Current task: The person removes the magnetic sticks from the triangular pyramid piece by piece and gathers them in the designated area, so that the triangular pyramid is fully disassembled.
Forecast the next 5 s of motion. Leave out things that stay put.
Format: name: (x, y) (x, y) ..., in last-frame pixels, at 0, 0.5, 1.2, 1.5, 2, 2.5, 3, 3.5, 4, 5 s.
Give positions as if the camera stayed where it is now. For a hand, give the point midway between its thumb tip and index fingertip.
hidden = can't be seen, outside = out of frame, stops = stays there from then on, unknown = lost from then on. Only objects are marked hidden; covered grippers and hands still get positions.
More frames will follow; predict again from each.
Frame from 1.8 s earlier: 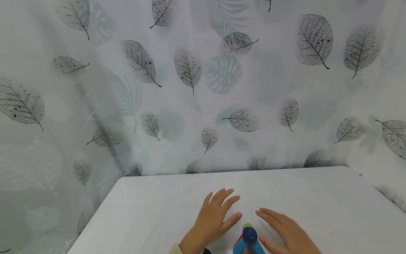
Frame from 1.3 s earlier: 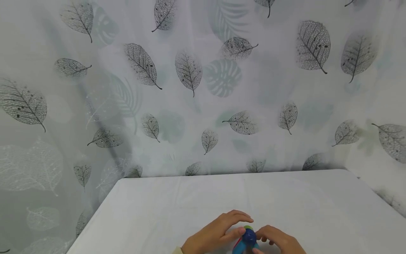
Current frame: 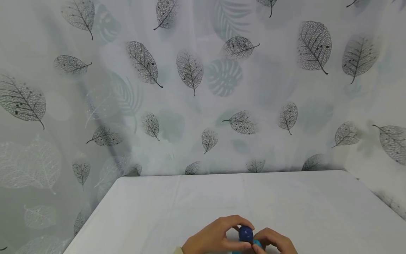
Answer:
dark blue magnetic ball: (246, 234) (230, 224) (216, 226) (216, 228) (216, 228) (217, 228) (216, 228) (216, 228) (216, 228) (223, 232)
yellow-green magnetic stick: hidden (240, 227) (232, 229) (232, 231) (232, 231) (232, 231) (232, 231) (232, 231) (231, 230) (237, 233)
light blue magnetic stick: (237, 252) (231, 243) (224, 244) (225, 245) (225, 245) (225, 245) (225, 245) (225, 245) (224, 244) (232, 248)
light blue magnetic stick: (257, 245) (257, 244) (258, 243) (258, 242) (260, 243) (273, 243) (280, 248) (283, 252) (286, 251) (286, 251)
left hand: (252, 237) (238, 227) (227, 231) (227, 233) (226, 234) (227, 234) (226, 235) (226, 235) (222, 229) (229, 235)
right hand: (254, 243) (254, 241) (254, 240) (254, 240) (257, 241) (274, 242) (280, 252) outside (275, 245) (243, 237)

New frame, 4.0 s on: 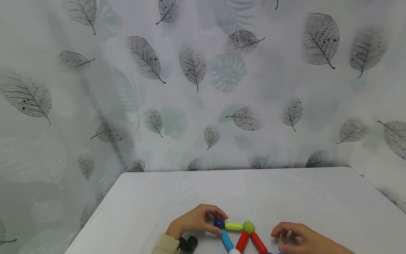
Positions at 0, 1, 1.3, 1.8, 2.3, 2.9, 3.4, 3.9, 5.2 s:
dark blue magnetic ball: (219, 224) (225, 229) (231, 231) (232, 231) (232, 230) (231, 232) (231, 229) (228, 220) (207, 185)
yellow-green magnetic stick: (234, 226) (240, 229) (246, 232) (247, 231) stops
light blue magnetic stick: (227, 240) (235, 244) (241, 245) stops
green magnetic ball: (249, 227) (256, 231) (259, 233) (261, 233) (259, 232) hidden hidden (258, 232) (258, 232)
red magnetic stick triangle with balls: (251, 245) (253, 248) (257, 250) stops
left hand: (226, 225) (232, 230) (238, 233) (239, 233) (239, 232) (238, 233) (238, 231) (233, 221) (211, 186)
right hand: (278, 241) (246, 233) (244, 233) (245, 232) (240, 232) (241, 232) stops

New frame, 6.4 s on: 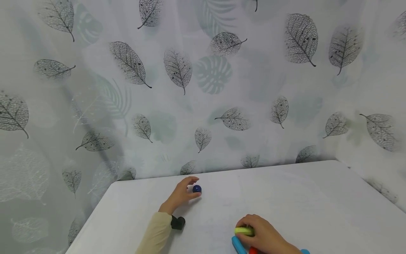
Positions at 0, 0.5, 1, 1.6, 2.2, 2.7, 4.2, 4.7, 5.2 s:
yellow-green magnetic stick: (244, 231) (243, 231) (242, 231) (242, 231) (243, 231) (243, 230) (237, 210) (230, 195) (225, 185)
left hand: (201, 187) (205, 190) (214, 194) (228, 205) (246, 227) (253, 232) (245, 212) (236, 196) (230, 187)
right hand: (237, 233) (237, 233) (237, 233) (241, 233) (249, 228) stops

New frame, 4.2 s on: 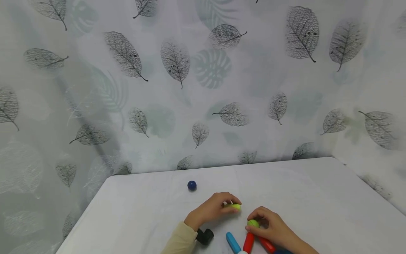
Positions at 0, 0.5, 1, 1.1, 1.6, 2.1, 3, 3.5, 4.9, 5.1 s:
yellow-green magnetic stick: (233, 207) (227, 191) (222, 182) stops
left hand: (241, 208) (233, 193) (227, 183) (227, 183) (227, 184) (229, 183) (233, 200) (236, 223) (239, 247) (240, 243)
right hand: (248, 224) (248, 224) (248, 224) (248, 224) (248, 224) (249, 225) (246, 224) (243, 240) outside outside

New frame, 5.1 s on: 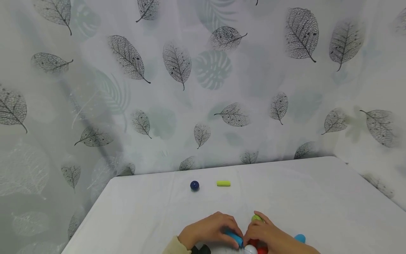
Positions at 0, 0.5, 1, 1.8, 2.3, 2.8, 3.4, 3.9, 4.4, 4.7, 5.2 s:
light blue magnetic stick: (234, 238) (232, 221) (229, 204) (226, 192) stops
light blue magnetic stick: (299, 239) (299, 239) (299, 239) (299, 239) (299, 239) (299, 239) hidden hidden (275, 211) stops
green magnetic ball: (256, 219) (256, 219) (256, 219) (256, 219) (256, 219) (256, 219) (256, 219) (256, 220) (248, 227) stops
red magnetic stick triangle with balls: (259, 248) (260, 247) (260, 247) (260, 246) (259, 246) (259, 247) (261, 239) (263, 239) stops
left hand: (243, 242) (239, 224) (232, 206) (226, 192) (224, 191) (226, 189) (233, 203) (240, 214) (251, 227) stops
right hand: outside (247, 253) outside (248, 252) (247, 252) (247, 252) (250, 235) (264, 232) (257, 232) stops

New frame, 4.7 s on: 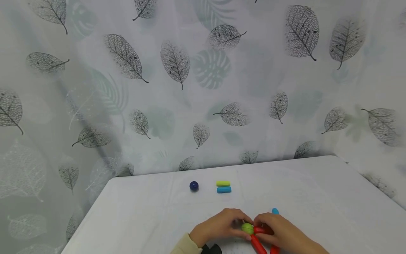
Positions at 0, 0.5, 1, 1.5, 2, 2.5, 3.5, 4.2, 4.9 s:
green magnetic ball: (247, 229) (246, 228) (245, 228) (245, 229) (245, 229) (233, 223) (195, 197) (193, 194) (193, 194)
left hand: (253, 231) (252, 230) (252, 231) (251, 232) (251, 232) (238, 224) (200, 198) (197, 194) (199, 190)
right hand: (256, 234) (255, 233) (253, 240) (253, 239) (251, 239) (253, 242) (253, 241) (263, 232) (269, 234)

